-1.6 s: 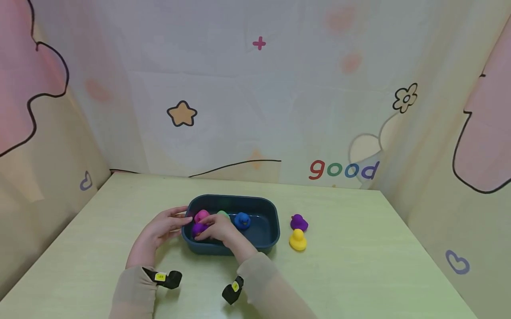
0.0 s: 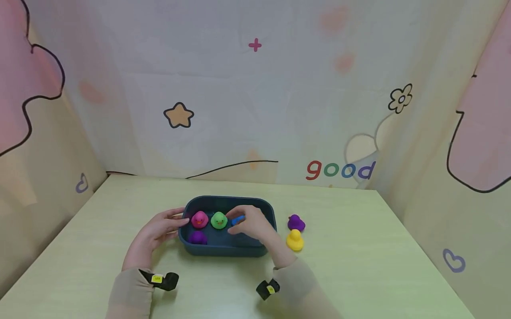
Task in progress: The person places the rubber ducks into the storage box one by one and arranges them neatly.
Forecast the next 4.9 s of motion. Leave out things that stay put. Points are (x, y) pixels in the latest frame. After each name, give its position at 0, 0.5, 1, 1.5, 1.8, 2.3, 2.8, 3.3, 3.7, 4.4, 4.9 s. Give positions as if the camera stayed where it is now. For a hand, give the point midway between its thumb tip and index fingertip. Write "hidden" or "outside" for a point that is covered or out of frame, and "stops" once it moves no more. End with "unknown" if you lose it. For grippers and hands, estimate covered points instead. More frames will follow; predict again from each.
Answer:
purple rubber duck: (296, 222) (296, 222) (296, 222) (295, 223) (295, 223) (305, 218) (310, 225) (313, 230) stops
right hand: (232, 219) (279, 207) (295, 212) (294, 215) (294, 217) (303, 212) (308, 220) (312, 225) (311, 223) (314, 214) (312, 219)

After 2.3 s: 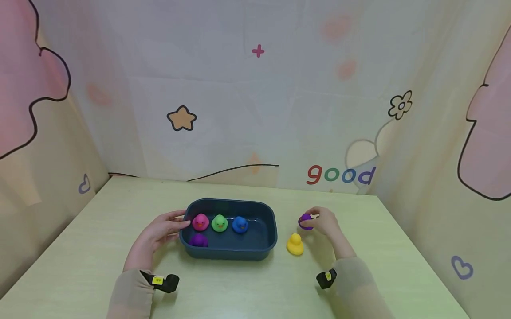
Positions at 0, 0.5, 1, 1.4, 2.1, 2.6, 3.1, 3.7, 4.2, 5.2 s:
purple rubber duck: (306, 222) (311, 228) (313, 233) (312, 233) (312, 233) (312, 234) (313, 233) (315, 228) (313, 215) (245, 208)
right hand: (303, 216) (308, 224) (312, 229) (312, 227) (314, 218) (312, 223) (310, 227) (311, 222) (310, 208) (245, 202)

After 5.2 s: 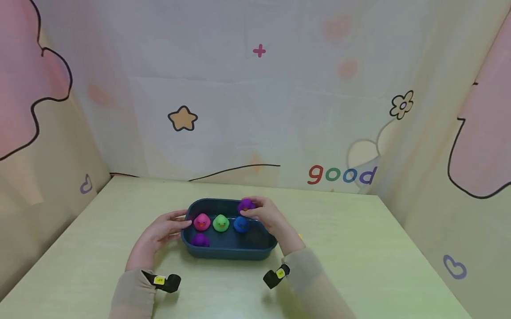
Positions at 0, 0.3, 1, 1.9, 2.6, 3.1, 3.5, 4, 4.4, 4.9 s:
purple rubber duck: (246, 207) (236, 215) (222, 231) (219, 238) stops
right hand: (246, 202) (236, 211) (223, 227) (222, 234) (228, 234) (261, 207) (290, 213) (295, 227) (294, 232) (296, 234)

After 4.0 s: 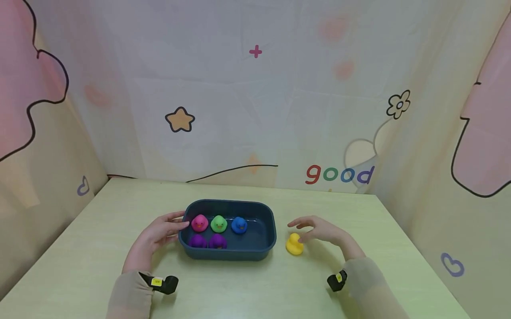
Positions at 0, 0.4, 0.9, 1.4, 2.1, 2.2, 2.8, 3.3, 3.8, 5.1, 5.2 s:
yellow rubber duck: (295, 245) (295, 245) (295, 244) (298, 229) (303, 228) (302, 230) (301, 234) (302, 234) (302, 234) (302, 230) (304, 229)
right hand: (293, 228) (292, 232) (294, 234) (299, 223) (305, 221) (305, 223) (305, 225) (305, 218) (304, 218) (300, 225) (301, 222)

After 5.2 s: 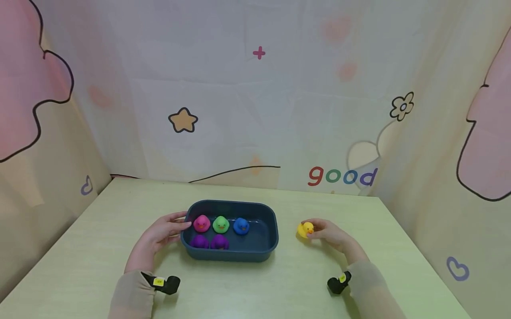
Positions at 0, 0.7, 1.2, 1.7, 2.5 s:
yellow rubber duck: (306, 230) (300, 209) (270, 211) (249, 220) (242, 237)
right hand: (303, 223) (298, 203) (270, 206) (249, 216) (241, 232)

